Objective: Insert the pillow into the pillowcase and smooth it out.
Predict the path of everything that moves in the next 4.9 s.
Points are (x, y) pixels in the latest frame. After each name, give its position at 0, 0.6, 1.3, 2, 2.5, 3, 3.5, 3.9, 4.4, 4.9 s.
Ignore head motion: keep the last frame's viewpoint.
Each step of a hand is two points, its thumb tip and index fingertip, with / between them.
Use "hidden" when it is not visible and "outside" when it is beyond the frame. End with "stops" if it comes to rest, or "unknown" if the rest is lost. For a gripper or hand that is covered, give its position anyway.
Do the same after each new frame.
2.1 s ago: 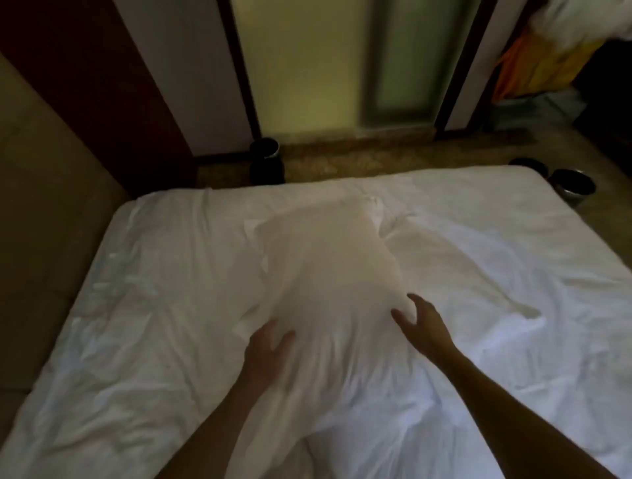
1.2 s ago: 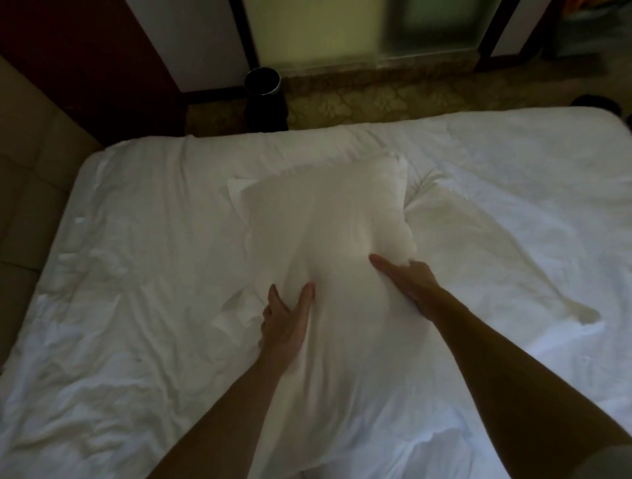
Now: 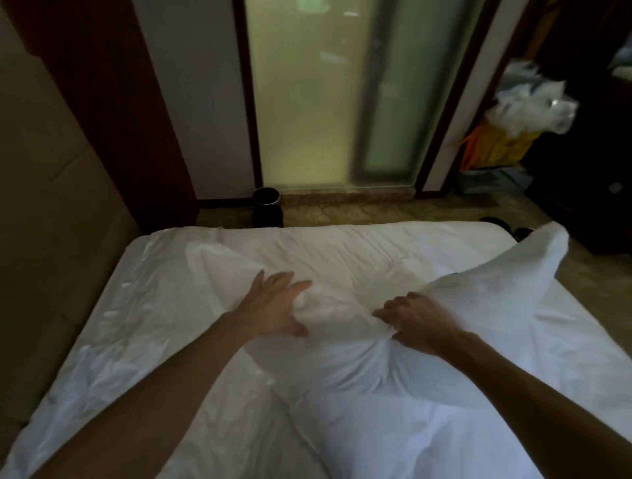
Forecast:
white pillow: (385, 341) (373, 362) (383, 358) (220, 408) (216, 409) (209, 413) (83, 405) (6, 415) (66, 348) (63, 239)
left hand: (310, 333)/(310, 277) (317, 355)/(301, 317) (310, 321)/(283, 307) (108, 432)/(90, 426) (155, 461)/(123, 409) (137, 434)/(136, 420) outside outside outside (7, 252)/outside
right hand: (388, 331)/(374, 317) (417, 393)/(429, 347) (416, 343)/(441, 334) (260, 347)/(285, 325) (265, 394)/(263, 344) (277, 377)/(265, 370) (146, 325)/(130, 309) (44, 318)/(21, 313) (101, 282)/(88, 278) (90, 192)/(82, 189)

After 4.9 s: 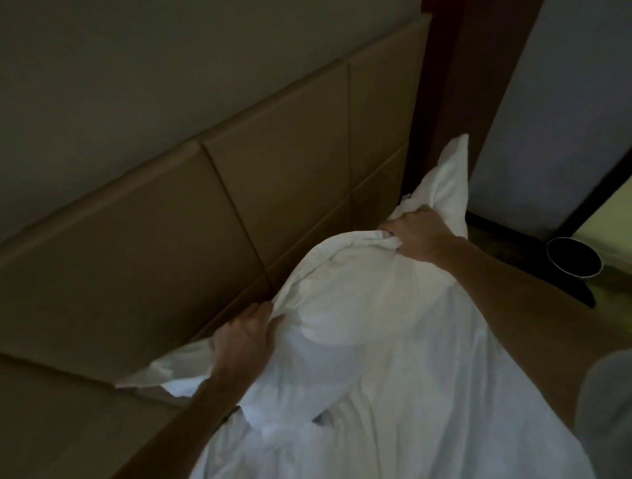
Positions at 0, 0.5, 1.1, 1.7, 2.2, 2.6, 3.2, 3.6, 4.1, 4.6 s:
white pillow: (336, 311) (365, 288) (365, 290) (365, 288) (358, 280) (353, 283) (341, 291) (332, 299) (324, 325) (330, 314)
left hand: (280, 316)/(268, 318) (332, 268)/(324, 268) (367, 259)/(342, 251) (358, 254)/(347, 248) (373, 317)/(384, 291) (375, 323)/(387, 299) (321, 388)/(316, 391) (312, 379)/(307, 385) (277, 372)/(277, 380) (273, 275)/(274, 278)
right hand: (392, 245)/(384, 233) (400, 233)/(399, 210) (397, 278)/(419, 295) (391, 281)/(408, 279) (426, 344)/(437, 327) (425, 344)/(437, 326) (369, 341)/(387, 317) (330, 356)/(363, 329) (333, 349)/(362, 321) (325, 309)/(328, 280)

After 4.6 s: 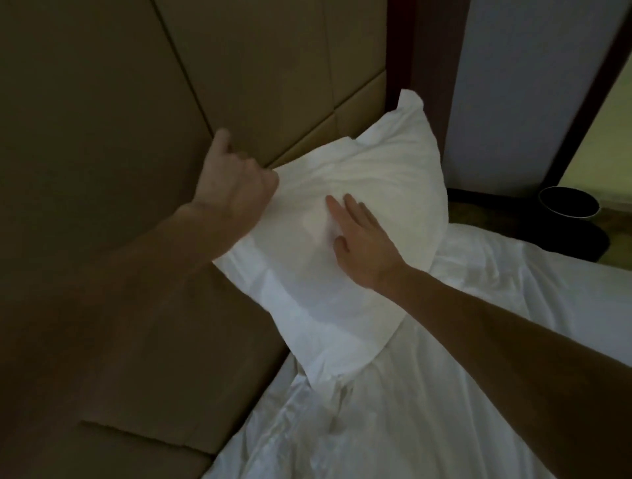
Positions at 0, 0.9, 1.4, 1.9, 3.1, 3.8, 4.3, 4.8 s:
white pillow: (341, 237) (340, 251) (330, 244) (321, 239) (332, 219) (322, 232) (313, 234) (330, 255)
left hand: (250, 185)/(253, 193) (387, 152)/(352, 144) (411, 140)/(375, 140) (374, 126)/(384, 108) (457, 197)/(446, 194) (418, 140)/(407, 128) (434, 246)/(439, 226) (382, 226)/(383, 206)
right hand: (333, 234)/(329, 197) (419, 231)/(425, 205) (472, 278)/(499, 247) (472, 277)/(501, 247) (473, 282)/(501, 249) (479, 271)/(502, 247) (472, 281)/(499, 247) (455, 221)/(464, 212)

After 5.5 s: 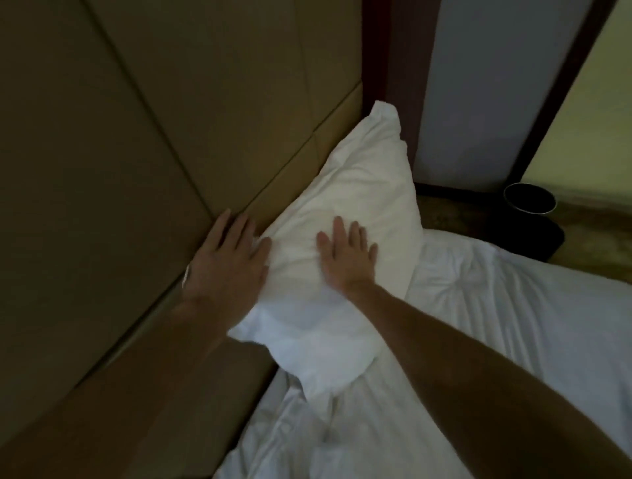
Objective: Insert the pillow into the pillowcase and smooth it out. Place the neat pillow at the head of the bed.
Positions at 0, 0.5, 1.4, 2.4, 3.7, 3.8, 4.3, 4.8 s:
white pillow: (331, 257) (345, 231) stops
left hand: (268, 264)/(269, 230) (73, 468)/(89, 417) outside unknown
right hand: (322, 237)/(339, 221) (281, 368)/(282, 327) outside unknown

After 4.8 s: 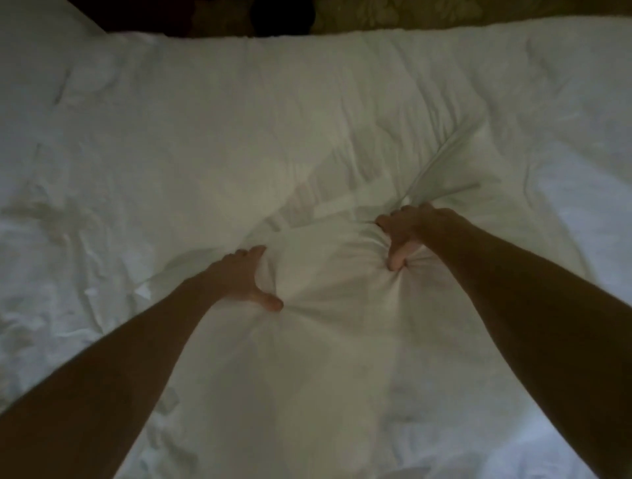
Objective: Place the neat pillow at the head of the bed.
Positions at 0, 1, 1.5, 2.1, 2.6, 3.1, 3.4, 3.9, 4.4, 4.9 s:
white pillow: (346, 331) outside hidden hidden hidden outside outside outside outside outside
left hand: (285, 307)/(262, 246) (225, 448)/(193, 381) outside unknown
right hand: (396, 269)/(381, 225) (417, 405)/(404, 350) outside unknown

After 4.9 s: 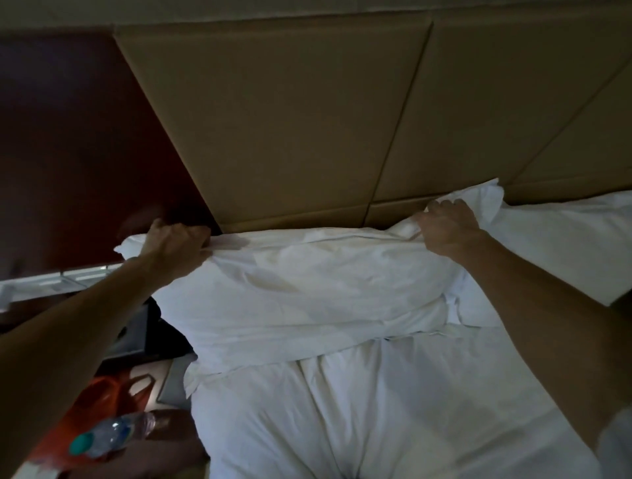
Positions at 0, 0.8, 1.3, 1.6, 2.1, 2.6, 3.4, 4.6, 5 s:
white pillow: (306, 286) (314, 261) (324, 277) (327, 274) (337, 275) (334, 263) (321, 263) (271, 291) (258, 295)
left hand: (213, 247)/(202, 240) (173, 187)/(167, 187) (246, 257)/(223, 228) (359, 287)/(362, 254) (369, 256)/(396, 220) (388, 291)/(419, 264) (391, 289)/(424, 263) (210, 288)/(209, 252) (190, 309)/(180, 282)
right hand: (426, 231)/(418, 214) (444, 186)/(450, 189) (439, 239)/(440, 201) (457, 275)/(460, 251) (475, 312)/(476, 304) (420, 308)/(423, 310) (397, 326)/(412, 313) (307, 270)/(297, 250) (287, 280)/(284, 252)

